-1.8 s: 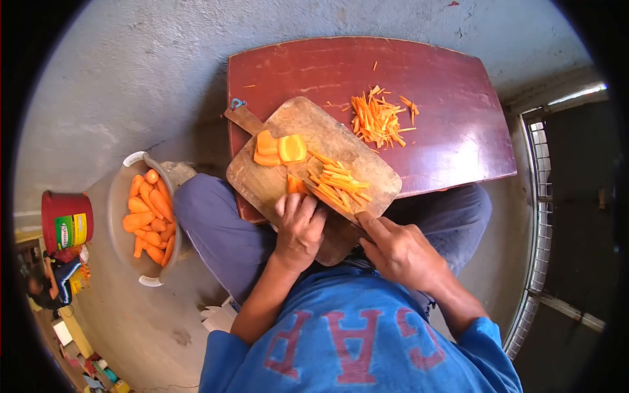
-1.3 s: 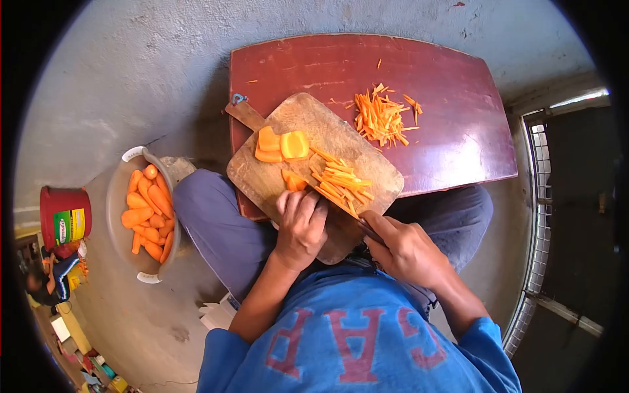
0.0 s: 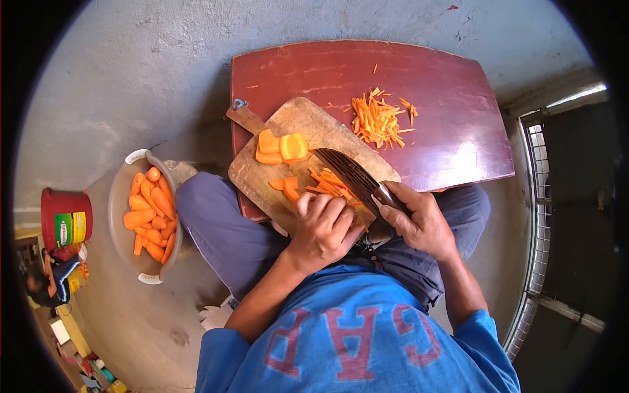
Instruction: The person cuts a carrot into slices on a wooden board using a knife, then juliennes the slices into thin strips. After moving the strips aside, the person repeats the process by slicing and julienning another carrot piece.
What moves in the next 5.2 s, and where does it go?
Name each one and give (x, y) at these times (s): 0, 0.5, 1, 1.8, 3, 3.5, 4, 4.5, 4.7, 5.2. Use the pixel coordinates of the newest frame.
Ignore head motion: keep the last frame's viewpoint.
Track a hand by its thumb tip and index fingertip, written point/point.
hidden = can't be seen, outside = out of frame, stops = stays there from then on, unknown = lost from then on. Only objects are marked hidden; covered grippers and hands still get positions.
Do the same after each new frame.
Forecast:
kitchen knife with patterned blade: (358, 181) (354, 201) (366, 204) (358, 168) (394, 166) (390, 167) (346, 189) (321, 185) (330, 195) (356, 205)
bunch of carrot strips: (330, 184) (344, 174) (343, 172) (338, 147) (383, 128) (386, 127) hidden hidden hidden hidden
small carrot piece: (287, 187) (287, 187) (287, 187) (287, 187) (287, 187) (287, 187) (292, 190) (285, 186) (293, 189) (320, 192)
left hand: (354, 224)/(352, 211) (335, 197)/(333, 158) (335, 183)/(336, 152) (300, 163)/(294, 154) (373, 130)/(368, 106) (368, 112)/(372, 108) (302, 207)/(285, 180) (291, 196)/(277, 180) (300, 197)/(288, 183) (321, 210)/(318, 194)
right hand: (382, 212)/(378, 187) (382, 233)/(370, 208) (384, 235)/(372, 210) (394, 196)/(388, 176) (409, 202)/(402, 175) (402, 201)/(395, 175) (370, 219)/(366, 192) (344, 210)/(337, 186) (357, 221)/(349, 197) (378, 243)/(377, 214)

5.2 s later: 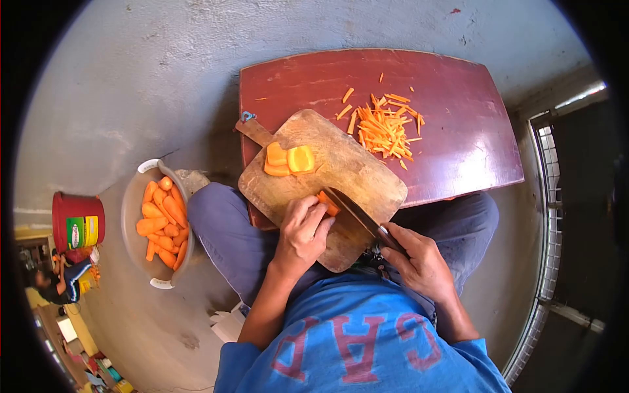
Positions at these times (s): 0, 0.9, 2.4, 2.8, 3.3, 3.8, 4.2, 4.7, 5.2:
kitchen knife with patterned blade: (362, 216) (343, 212) (330, 203) (335, 206) (349, 223) (343, 218) (345, 215) (348, 221) (348, 221)
right hand: (383, 253)/(383, 226) (364, 248)/(362, 222) (355, 244)/(351, 211) (367, 255)/(354, 208) (373, 264)/(363, 223) (368, 261)/(358, 225) (372, 250)/(362, 213) (372, 258)/(357, 217) (378, 263)/(361, 224)

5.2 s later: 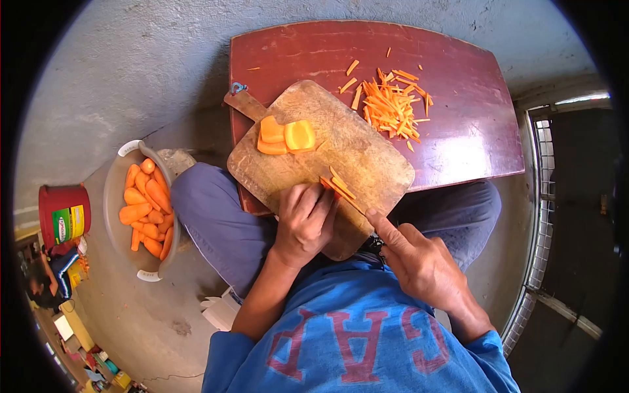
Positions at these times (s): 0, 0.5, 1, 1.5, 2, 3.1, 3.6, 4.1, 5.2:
kitchen knife with patterned blade: (356, 208) (360, 209) (336, 190) (345, 203) (332, 190) (330, 183) (344, 198) (331, 188) (338, 193)
right hand: (387, 255)/(371, 213) (387, 250)/(371, 209) (373, 229)/(355, 192) (385, 242)/(363, 206) (371, 238)/(354, 203) (367, 233)/(352, 196) (374, 235)/(359, 197) (367, 236)/(350, 198) (370, 234)/(356, 197)

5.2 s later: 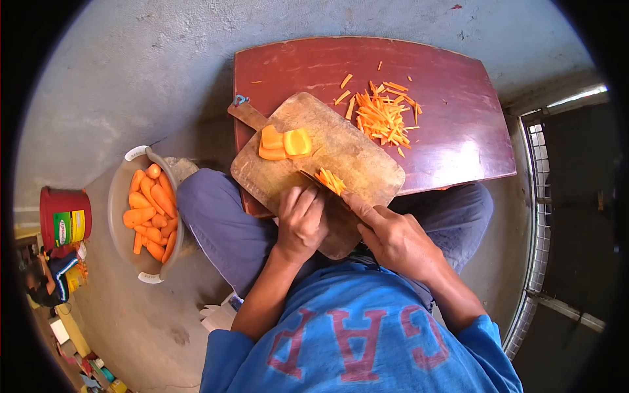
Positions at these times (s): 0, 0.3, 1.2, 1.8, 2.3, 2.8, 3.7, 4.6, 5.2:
kitchen knife with patterned blade: (332, 193) (333, 194) (343, 188) (354, 169) (376, 151) (409, 166) (368, 160) (355, 188) (353, 204)
stack of flat carrot slices: (297, 142) (297, 142) (297, 142) (297, 142) (297, 142) (297, 142) (298, 142) (327, 184) (325, 183)
left hand: (321, 206)/(326, 189) (320, 208)/(324, 190) (326, 196)/(326, 190) (304, 188)/(300, 186) (321, 181)/(316, 168) (389, 141)/(384, 110) (298, 156)/(304, 127) (326, 196)/(323, 170) (328, 201)/(329, 187)
right hand: (363, 231)/(349, 196) (365, 232)/(349, 196) (364, 219)/(355, 181) (385, 193)/(380, 171) (403, 191)/(393, 163) (418, 201)/(408, 172) (387, 194)/(386, 164) (378, 223)/(374, 190) (380, 245)/(371, 206)

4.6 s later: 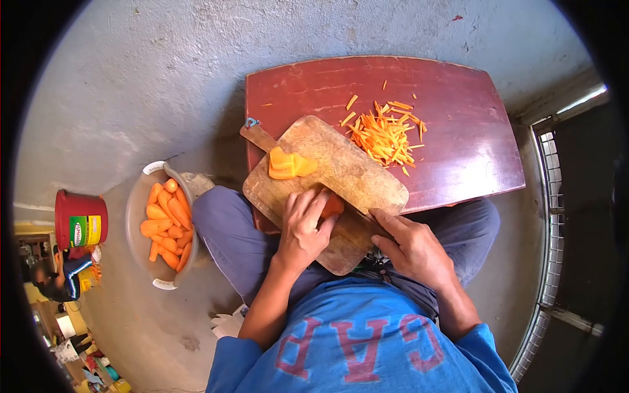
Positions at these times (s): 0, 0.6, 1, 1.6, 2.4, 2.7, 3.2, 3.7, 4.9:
kitchen knife with patterned blade: (356, 208) (354, 224) (341, 208) (339, 210) (337, 211) (331, 208) (344, 227) (327, 209) (325, 216)
left hand: (331, 215)/(327, 191) (333, 220)/(333, 207) (326, 230)/(335, 209) (325, 225)/(335, 207) (324, 226)/(329, 215) (323, 228)/(329, 214) (324, 230)/(325, 222) (319, 233)/(320, 224) (317, 231)/(318, 223)
right hand: (378, 241)/(375, 210) (379, 262)/(370, 226) (367, 247)/(360, 218) (367, 247)/(359, 217) (365, 247)/(357, 219) (360, 245)/(353, 214) (364, 252)/(356, 225) (358, 249)/(349, 218) (356, 251)/(345, 220)

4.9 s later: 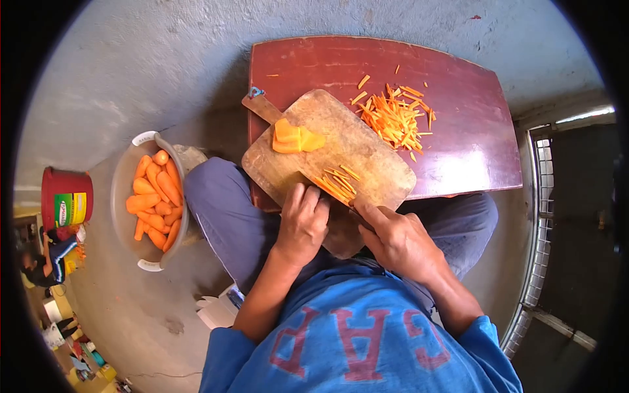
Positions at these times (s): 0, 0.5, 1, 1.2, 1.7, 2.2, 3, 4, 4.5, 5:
kitchen knife with patterned blade: (334, 196) (338, 200) (349, 212) (335, 198) (342, 204) (344, 206) (407, 127) (424, 151) stops
stack of flat carrot slices: (332, 188) (334, 188) (334, 188) (335, 187) (337, 186) (338, 185) (387, 127) hidden hidden hidden
left hand: (321, 211)/(323, 202) (318, 211)/(322, 199) (319, 213)/(321, 203) (317, 215)/(320, 202) (318, 211)/(321, 194) (316, 210)/(318, 202) (326, 195)/(326, 189) (394, 117)/(390, 89) (396, 121)/(397, 98) (396, 114)/(405, 103)
right hand: (365, 234)/(356, 201) (366, 239)/(360, 208) (367, 239)/(363, 207) (362, 234)/(356, 203) (368, 239)/(362, 213) (371, 239)/(366, 212) (416, 153)/(419, 137) (423, 183)/(422, 155) stops

